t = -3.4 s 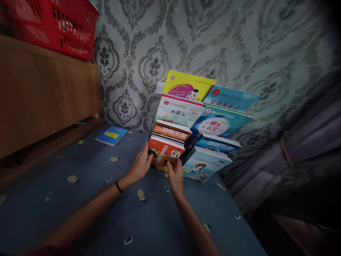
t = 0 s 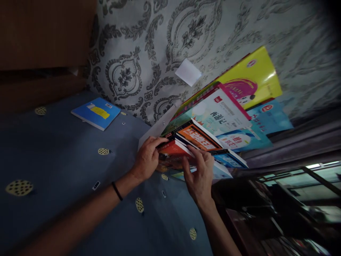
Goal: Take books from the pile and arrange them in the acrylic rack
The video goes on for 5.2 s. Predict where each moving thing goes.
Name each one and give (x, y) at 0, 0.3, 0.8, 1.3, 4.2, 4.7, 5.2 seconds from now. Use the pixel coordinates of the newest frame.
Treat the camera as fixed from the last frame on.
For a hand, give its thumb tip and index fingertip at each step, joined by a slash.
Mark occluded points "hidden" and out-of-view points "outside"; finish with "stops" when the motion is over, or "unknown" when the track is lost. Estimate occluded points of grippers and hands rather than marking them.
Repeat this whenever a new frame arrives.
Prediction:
red-orange illustrated book: (172, 156) (170, 156) (171, 156) (172, 160) (188, 167) stops
left hand: (154, 150)/(169, 141) (154, 149)/(169, 142) (174, 133)/(179, 135) (185, 138)/(177, 141) (206, 138)/(187, 131) (192, 146)/(188, 133) (192, 146)/(191, 137)
right hand: (184, 157)/(187, 146) (182, 157)/(185, 148) (182, 157)/(184, 148) (183, 156)/(183, 147) (202, 164)/(204, 153) (203, 165)/(208, 152) (209, 160)/(206, 146)

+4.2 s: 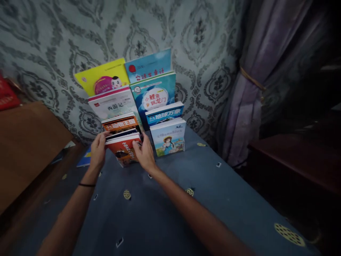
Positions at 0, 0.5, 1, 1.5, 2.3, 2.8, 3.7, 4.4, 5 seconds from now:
left hand: (104, 134)/(110, 133) (108, 141)/(111, 133) (107, 141)/(113, 134) (108, 140)/(112, 134) (107, 142)/(111, 136) (105, 143)/(110, 136) (108, 143)/(110, 136) (109, 143)/(111, 141) (114, 143)/(115, 137)
right hand: (134, 141)/(139, 130) (132, 142)/(136, 130) (128, 138)/(130, 128) (129, 138)/(131, 129) (133, 134)/(135, 133) (131, 137)/(128, 130) (130, 137)/(136, 131) (130, 148)/(136, 143) (132, 148)/(138, 143)

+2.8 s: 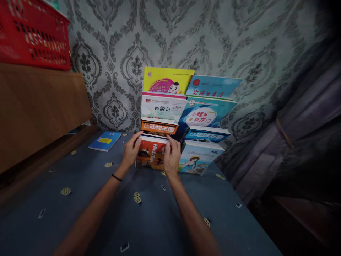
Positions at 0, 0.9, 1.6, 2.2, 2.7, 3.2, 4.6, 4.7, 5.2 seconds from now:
dark blue military sports book: hidden hidden hidden hidden hidden (162, 137) (170, 113) (175, 113) (204, 119)
left hand: (140, 138)/(144, 132) (141, 138)/(142, 133) (140, 138)/(141, 137) (149, 142)/(150, 136) (154, 135)/(154, 137) (155, 134)/(152, 137) (160, 75)/(151, 86) (165, 72)/(156, 84) (195, 74)/(182, 85)
right hand: (169, 143)/(166, 134) (167, 143)/(169, 137) (156, 151)/(161, 148) (156, 152)/(162, 150) (164, 149)/(169, 143) (163, 149)/(164, 148) (198, 127)/(187, 126) (206, 129)/(193, 130) (246, 130)/(218, 121)

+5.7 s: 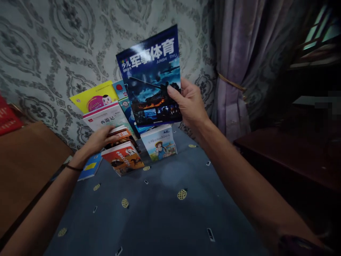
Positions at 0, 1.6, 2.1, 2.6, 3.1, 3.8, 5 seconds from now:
dark blue military sports book: (152, 80) (97, 121) (107, 125) (112, 125) (113, 127) (112, 130) hidden
left hand: (119, 134)/(117, 132) (96, 131)/(91, 132) (103, 132)/(101, 131) (104, 130)/(103, 137) (101, 131)/(99, 129) (97, 131)/(100, 134) (100, 140)/(104, 136)
right hand: (164, 84)/(159, 82) (107, 120)/(103, 118) (119, 121)/(118, 121) (122, 121)/(122, 119) (124, 120)/(127, 122) (130, 126)/(129, 130) (127, 127)/(126, 129)

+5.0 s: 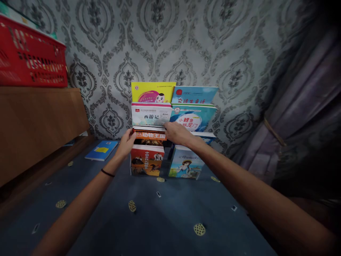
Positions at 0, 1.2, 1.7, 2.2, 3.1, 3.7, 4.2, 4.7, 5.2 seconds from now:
left hand: (135, 131)/(137, 129) (135, 137)/(138, 133) (134, 139)/(138, 132) (134, 135)/(135, 139) (132, 137)/(134, 138) (132, 127)/(134, 132) (130, 126)/(134, 130) (131, 129)/(135, 135) (134, 134)/(136, 134)
right hand: (167, 131)/(163, 132) (159, 145)/(158, 142) (158, 144)/(157, 142) (159, 140)/(157, 139) (157, 141)/(156, 140) (163, 129)/(163, 126) (163, 129)/(163, 125) (161, 127)/(162, 127) (163, 127)/(161, 129)

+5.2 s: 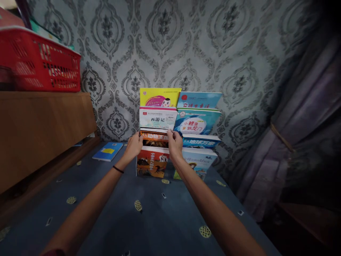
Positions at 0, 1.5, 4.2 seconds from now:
left hand: (141, 136)/(143, 136) (141, 140)/(144, 135) (137, 142)/(140, 137)
right hand: (169, 130)/(167, 131) (163, 137)/(162, 141) (164, 145)/(158, 146)

